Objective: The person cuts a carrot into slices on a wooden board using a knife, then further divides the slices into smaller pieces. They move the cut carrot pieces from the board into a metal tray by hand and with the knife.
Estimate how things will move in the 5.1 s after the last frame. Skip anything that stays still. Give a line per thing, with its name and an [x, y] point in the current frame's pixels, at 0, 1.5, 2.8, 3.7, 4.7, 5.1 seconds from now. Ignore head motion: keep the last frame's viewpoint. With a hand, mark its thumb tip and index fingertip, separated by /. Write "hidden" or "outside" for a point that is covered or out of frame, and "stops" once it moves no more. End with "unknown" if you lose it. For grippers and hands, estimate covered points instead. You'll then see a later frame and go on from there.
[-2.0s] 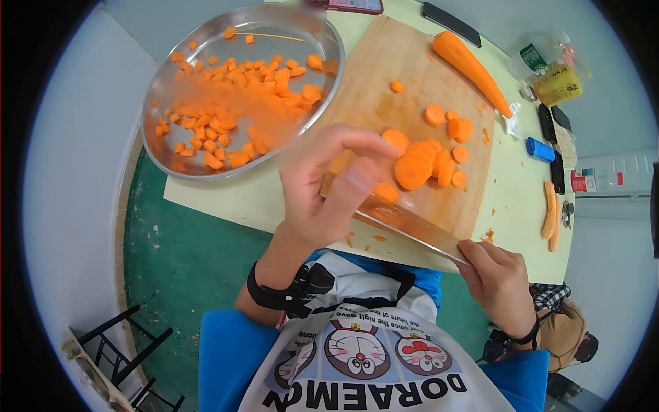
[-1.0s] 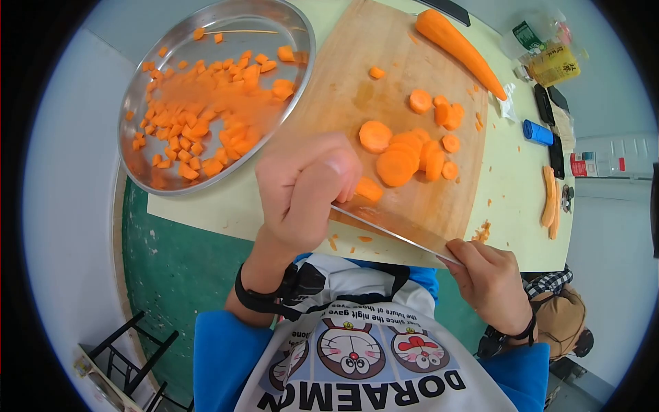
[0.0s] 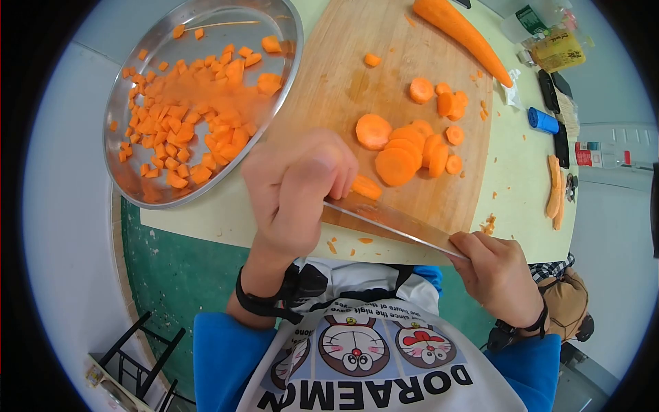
steel cleaver: [391, 221] [399, 221] [390, 218] [362, 195] [360, 195] [368, 201]
thick carrot end chunk: [364, 190] [364, 190] [364, 190] [359, 190] [357, 186] [388, 211]
left hand: [324, 153]/[324, 193] [321, 127]/[335, 114] [315, 122]/[336, 121] [351, 191]/[342, 185] [354, 190]/[345, 191] [275, 156]/[261, 128]
right hand: [451, 261]/[460, 254] [425, 261]/[446, 259] [422, 267]/[431, 260] [418, 265]/[435, 268] [416, 265]/[434, 266] [431, 264]/[435, 253]

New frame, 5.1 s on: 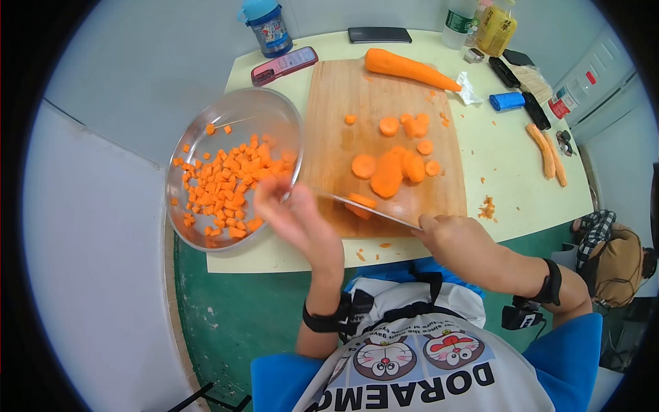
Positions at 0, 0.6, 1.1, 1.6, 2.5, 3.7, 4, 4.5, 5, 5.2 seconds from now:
steel cleaver: [369, 209] [387, 202] [385, 198] [374, 189] [464, 136] [483, 193] [464, 203] [453, 201] [389, 205] [387, 203]
thick carrot end chunk: [359, 206] [359, 206] [359, 206] [359, 206] [349, 190] [357, 157] [348, 161] stops
round carrot slice: hidden hidden hidden hidden [371, 183] [374, 148] [371, 175] [383, 212] [383, 206] [383, 206]
left hand: [296, 178]/[288, 169] [332, 159]/[345, 155] [324, 159]/[343, 160] [315, 183]/[305, 171] [359, 188]/[340, 169] [379, 164]/[364, 129] [376, 193]/[361, 163] [386, 226]/[369, 203] [352, 191]/[352, 173] [348, 184]/[358, 186]
right hand: [432, 242]/[431, 232] [444, 233]/[445, 224] [439, 225]/[446, 218] [426, 210]/[444, 214] [511, 187]/[513, 192] [523, 227]/[530, 231] [511, 231]/[521, 236] [503, 228]/[503, 224] [465, 229]/[458, 212] [458, 225]/[453, 207]

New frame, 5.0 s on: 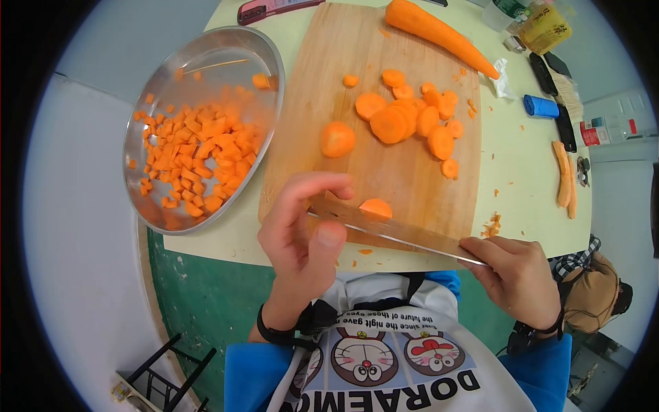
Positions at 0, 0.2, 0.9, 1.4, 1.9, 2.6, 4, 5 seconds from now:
steel cleaver: [386, 230] [384, 225] [385, 224] [387, 223] [386, 222] [383, 223] [446, 184] [368, 234]
round carrot slice: [375, 210] [375, 210] [375, 210] [375, 210] [375, 210] [375, 210] [359, 217] [359, 213]
left hand: [336, 222]/[340, 179] [331, 205]/[346, 197] [323, 198]/[341, 203] [323, 190]/[336, 211] [321, 188]/[340, 207] [323, 186]/[338, 209] [378, 229]/[346, 205] [312, 204]/[325, 183]
right hand: [470, 269]/[469, 247] [464, 261]/[465, 240] [461, 260]/[461, 237] [465, 260]/[461, 237] [471, 262]/[463, 238] [464, 258]/[466, 249] [503, 247]/[507, 240] [451, 280]/[455, 263]

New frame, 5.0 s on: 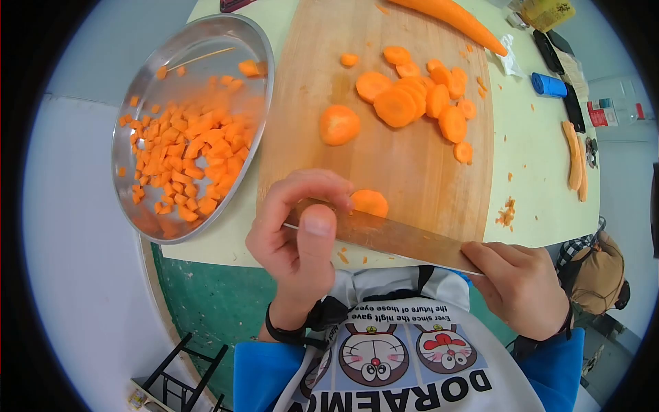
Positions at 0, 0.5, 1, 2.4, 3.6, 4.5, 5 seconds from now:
steel cleaver: [381, 235] [377, 229] [379, 226] [383, 220] [488, 178] [475, 186] [501, 194]
round carrot slice: [368, 205] [368, 205] [368, 205] [368, 205] [281, 199] [191, 132] hidden
left hand: [313, 209]/[327, 178] [298, 195]/[330, 192] [300, 189]/[329, 190] [313, 173]/[332, 148] [235, 158]/[294, 146] [210, 128]/[179, 112] [349, 131]/[318, 105]

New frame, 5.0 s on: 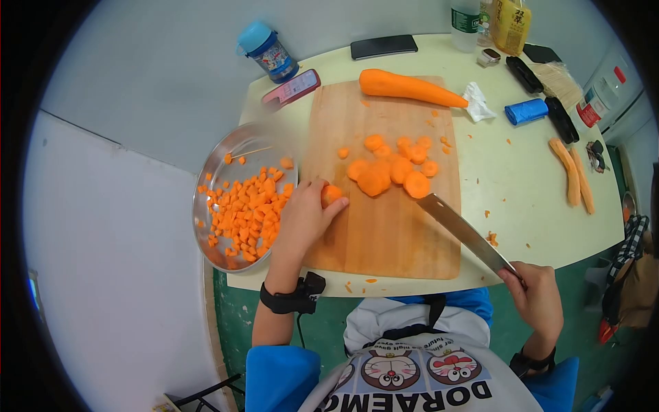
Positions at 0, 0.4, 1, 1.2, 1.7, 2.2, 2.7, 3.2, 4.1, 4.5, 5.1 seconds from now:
steel cleaver: [458, 229] [461, 231] [360, 247] [358, 246] [364, 245] [365, 243] [360, 241] [359, 241] [364, 243] [360, 233] [423, 212]
round carrot slice: [372, 181] [358, 196] [367, 242] stops
left hand: [343, 202]/[325, 187] [370, 200]/[356, 173] [301, 219]/[324, 202] [305, 221]/[333, 219] [310, 224]/[335, 232] [314, 225]/[334, 233] [310, 218]/[333, 233] [314, 214]/[335, 232] [316, 220]/[337, 231] [299, 256]/[283, 221] [375, 261]/[359, 237]
right hand: [502, 274]/[506, 274] [505, 278]/[506, 277] [427, 269]/[442, 268] [420, 263]/[437, 260] [433, 264]/[437, 257] [437, 264]/[431, 248] [433, 262]/[434, 252] [436, 262]/[430, 251] [425, 259]/[432, 257] [435, 262]/[446, 256] [478, 256]/[486, 252]

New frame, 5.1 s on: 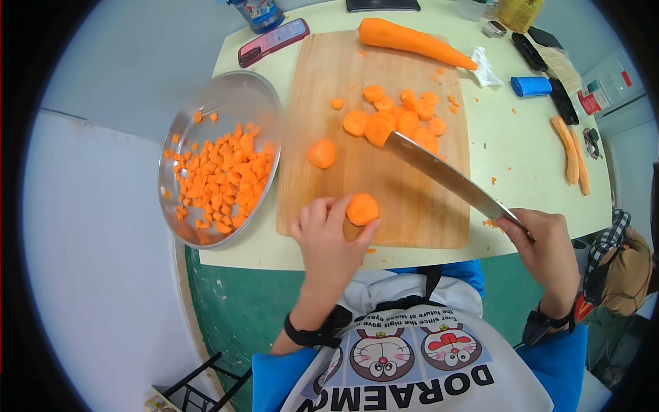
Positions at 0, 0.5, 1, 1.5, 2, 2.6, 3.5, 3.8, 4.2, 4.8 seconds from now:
steel cleaver: [439, 173] [384, 214] [367, 214] [367, 215] [365, 214] [373, 213] [374, 211] [451, 153] [486, 161] [484, 169]
round carrot slice: [361, 209] [367, 205] [367, 205] [367, 205] [367, 205] [367, 205] [367, 205] [375, 206] [382, 204] [320, 178]
left hand: [376, 229]/[359, 200] [264, 195]/[277, 167] [315, 179]/[332, 166] [317, 181]/[332, 162] [318, 178]/[335, 161] [321, 179]/[344, 171] [277, 181]/[292, 156] [387, 208]/[378, 183] [385, 205]/[379, 193] [385, 208]/[373, 205]
right hand: [501, 226]/[507, 222] [460, 245]/[468, 239] [448, 249]/[454, 237] [443, 254]/[449, 240] [442, 251]/[450, 241] [450, 250]/[448, 232] [448, 244]/[466, 244] [508, 228]/[511, 225] [524, 230]/[525, 229] [518, 231]/[522, 238]

